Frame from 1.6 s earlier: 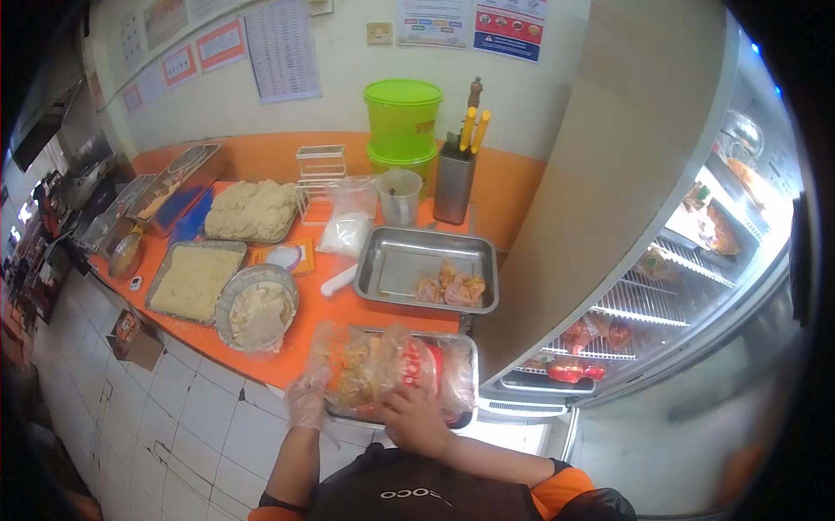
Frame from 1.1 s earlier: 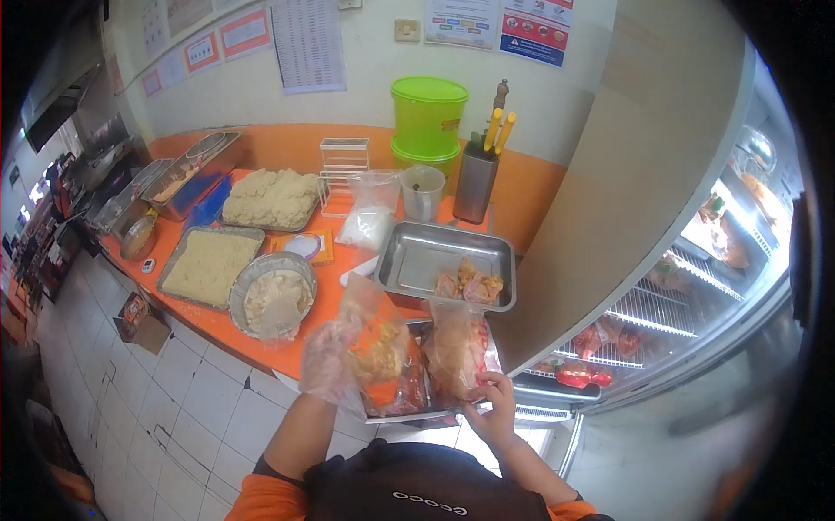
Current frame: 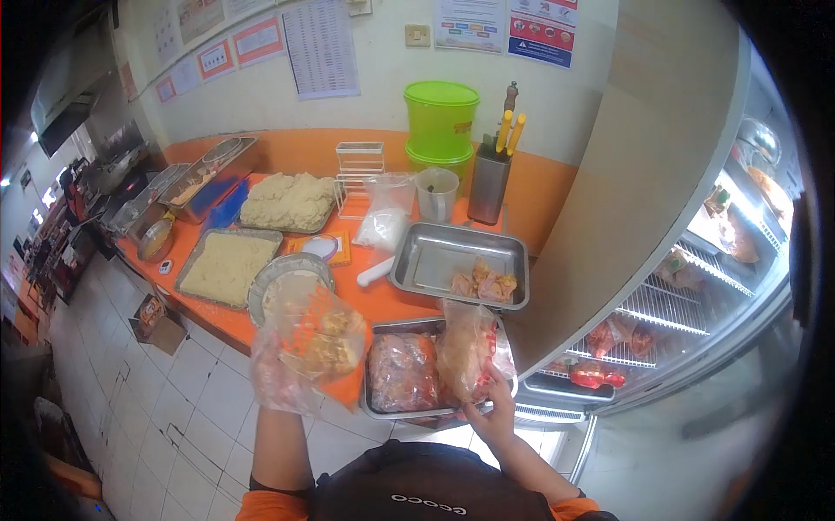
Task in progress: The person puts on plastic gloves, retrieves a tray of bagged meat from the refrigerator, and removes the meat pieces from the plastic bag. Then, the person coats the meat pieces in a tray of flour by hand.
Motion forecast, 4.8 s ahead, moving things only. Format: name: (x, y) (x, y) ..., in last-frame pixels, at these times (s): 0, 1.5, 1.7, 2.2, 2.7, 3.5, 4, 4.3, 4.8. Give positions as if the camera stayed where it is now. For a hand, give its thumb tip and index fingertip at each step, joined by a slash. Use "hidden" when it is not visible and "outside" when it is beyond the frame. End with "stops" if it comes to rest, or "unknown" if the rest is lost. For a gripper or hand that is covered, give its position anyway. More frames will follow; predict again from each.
clear bag of chicken with orange print: (324, 339) (367, 357) (362, 357) (270, 350) (245, 384) (270, 376) (370, 335) (420, 349) (418, 354)
meat bag with red lettering: (467, 352) (428, 354) (424, 354) (407, 351) (383, 355) (383, 355) (383, 355) hidden hidden
steel tray of bagged meat: (436, 370) (436, 370) (436, 370) (436, 370) (407, 364) (415, 364) (422, 367) stops
left hand: (276, 334)/(280, 314) (348, 368)/(333, 352) (341, 368)/(332, 353) (233, 362)/(231, 352) (203, 395)/(204, 379) (229, 385)/(231, 368) (320, 343)/(313, 329) (389, 338)/(381, 320) (425, 392)/(405, 351)
right hand: (467, 402)/(477, 397) (414, 432)/(398, 412) (409, 425)/(401, 406) (420, 418)/(420, 405) (470, 389)/(480, 375) (480, 371)/(483, 372) (468, 372)/(484, 346) (450, 346)/(455, 325) (435, 369)/(440, 342)

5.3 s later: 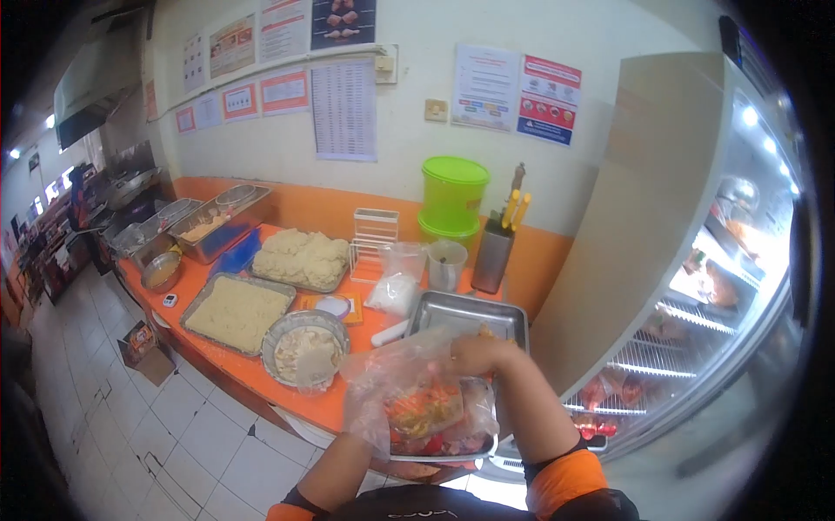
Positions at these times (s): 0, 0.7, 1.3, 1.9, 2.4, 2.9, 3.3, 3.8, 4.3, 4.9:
clear bag of chicken with orange print: (417, 391) (372, 390) (374, 391) (380, 383) (407, 372) (433, 358) (417, 382) (411, 405) (402, 398) (390, 373)
white-handled knife: (398, 331) (388, 299) (377, 262) (412, 362) (519, 375) (498, 423) (475, 422) (465, 399) (438, 388) (455, 367)
left hand: (391, 385)/(383, 368) (328, 389)/(338, 384) (327, 395)/(340, 383) (340, 379)/(345, 372) (380, 355)/(392, 349) (408, 369)/(416, 369) (397, 379)/(402, 375) (397, 377)/(401, 369) (392, 371)/(398, 364) (349, 360)/(357, 353)
right hand: (430, 363)/(434, 356) (373, 340)/(372, 333) (367, 278)/(377, 256) (431, 374)/(432, 372) (536, 441)/(542, 419) (543, 471)/(551, 450) (520, 470)/(529, 445) (525, 451)/(531, 421) (485, 436)/(490, 406) (505, 400)/(525, 385)

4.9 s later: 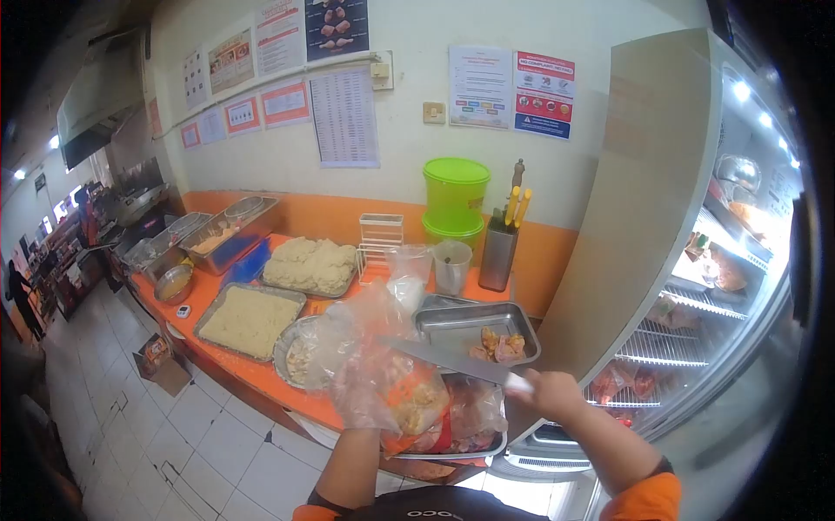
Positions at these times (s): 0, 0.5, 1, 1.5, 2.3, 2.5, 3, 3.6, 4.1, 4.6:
clear bag of chicken with orange print: (394, 371) (370, 382) (365, 389) (459, 371) (490, 384) (485, 388) (479, 397) (482, 400) (491, 393) (482, 391)
white-handled knife: (459, 363) (417, 333) (376, 322) stops
left hand: (353, 359)/(362, 353) (331, 382)/(332, 374) (334, 397)/(334, 387) (428, 366)/(434, 356) (486, 419)/(494, 407) (477, 424)/(495, 408) (481, 429)/(486, 419) (487, 415)/(483, 399) (500, 396)/(487, 391) (483, 384)/(483, 375)
right hand: (509, 395)/(530, 380) (440, 374)/(444, 357) (381, 348)/(384, 345) (511, 363)/(498, 366) (524, 354)/(517, 354) (514, 351)/(564, 310) (473, 358)/(492, 364) (479, 377)/(503, 347) (556, 502)/(555, 494) (494, 414)/(512, 387)

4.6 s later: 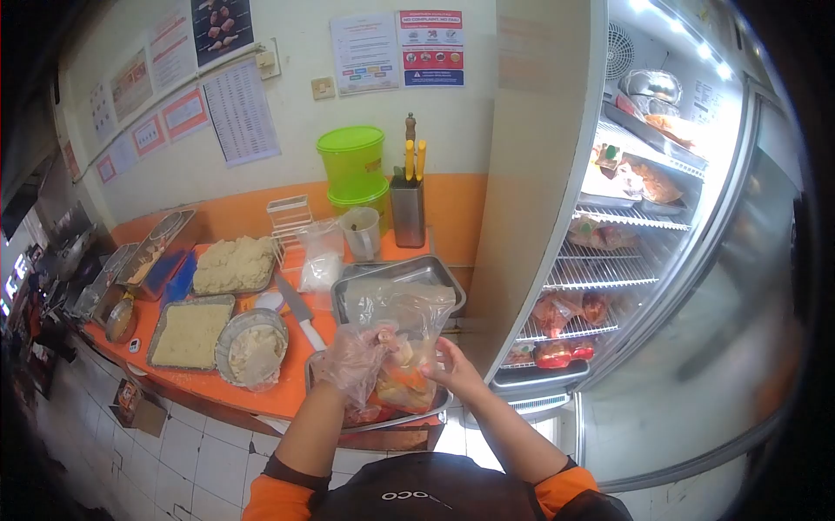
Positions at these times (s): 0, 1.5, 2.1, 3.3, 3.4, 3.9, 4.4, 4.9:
clear bag of chicken with orange print: (404, 349) (395, 367) (413, 360) (406, 366) (401, 353) (387, 358) (402, 382) (423, 402)
meat bag with red lettering: (330, 378) (330, 378) (330, 378) (330, 378) (330, 378) (330, 378) (330, 378) (351, 390)
steel tray of bagged meat: (378, 388) (378, 388) (380, 387) (369, 390) (369, 390) (369, 390) (376, 392) (396, 405)
single raw chicken piece: (389, 341) (279, 421) (299, 447) (307, 441) (302, 446) (303, 453) (312, 453) (316, 455)
left hand: (394, 341)/(394, 332) (252, 404)/(261, 407) (293, 427)/(296, 422) (298, 422)/(303, 425) (300, 428)/(304, 427) (301, 430)/(304, 419) (311, 431)/(304, 417) (317, 433)/(314, 419)
right hand: (422, 370)/(440, 339) (405, 397)/(401, 377) (449, 363)/(443, 362) (394, 397)/(393, 370) (393, 394)/(394, 367) (403, 355)/(395, 340) (448, 362)/(440, 369) (466, 392)/(461, 394)

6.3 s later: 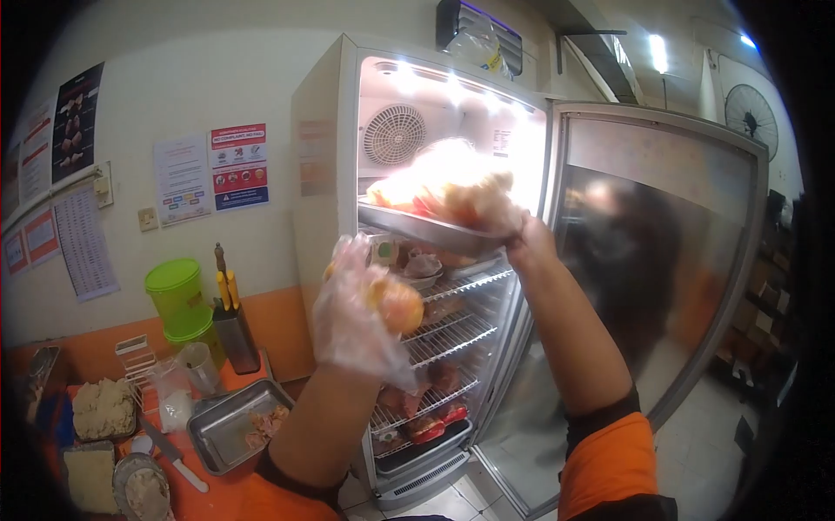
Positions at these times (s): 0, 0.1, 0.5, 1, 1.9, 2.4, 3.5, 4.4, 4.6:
clear bag of chicken with orange print: (463, 189) (448, 180) (398, 191) (398, 191) (398, 191) hidden hidden hidden hidden
steel tray of bagged meat: (437, 224) (428, 216) (399, 217) (399, 217) (399, 217) hidden hidden hidden hidden
single raw chicken piece: (395, 303) (368, 340) (292, 436) (237, 483) outside hidden hidden hidden hidden
glass refrigerator door: (639, 300) (639, 300) (639, 300) (536, 358) hidden hidden hidden hidden hidden
left hand: (391, 279)/(365, 249) (377, 324)/(341, 281) (276, 413)/(268, 393) (188, 448)/(193, 437) (98, 497)/(106, 482) unknown
right hand: (524, 206)/(510, 203) (505, 195)/(489, 196) (532, 236)/(527, 216) (658, 414)/(672, 392) (312, 492)/(315, 489) (246, 450)/(244, 449) unknown

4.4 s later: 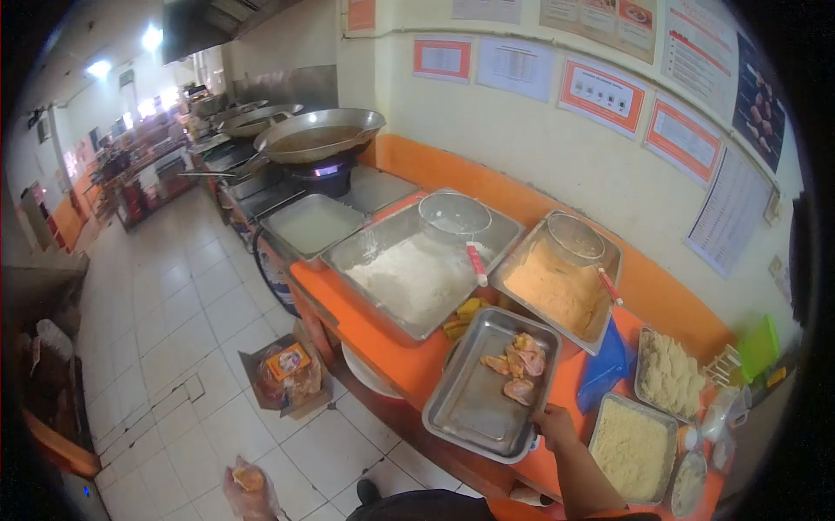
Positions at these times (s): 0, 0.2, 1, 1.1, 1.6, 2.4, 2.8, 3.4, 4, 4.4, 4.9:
single raw chicken piece: (248, 477) (253, 405) (365, 276) (383, 276) (367, 289) (367, 289) (367, 289) (367, 289) hidden hidden hidden
handful of raw chicken pieces: (521, 358) (516, 354) (504, 315) (502, 309) (490, 276) (533, 357) (528, 363) (495, 255) hidden hidden hidden
left hand: (225, 467)/(236, 457) (229, 374)/(244, 365) (363, 216)/(367, 219) (376, 235)/(382, 236) (413, 232)/(426, 226) (502, 354)/(538, 368) (518, 365)/(533, 372) (483, 282)/(500, 276) (482, 319)/(493, 309) (523, 387)/(535, 378) (521, 377)/(522, 375)
right hand: (531, 415)/(531, 417) (529, 415)/(537, 407) (432, 211)/(434, 215) (446, 174)/(449, 180) (498, 218)/(514, 214) (504, 471)/(510, 474) (501, 455)/(507, 457) (502, 454)/(510, 456) (507, 424)/(514, 424) (499, 475)/(505, 476) unknown

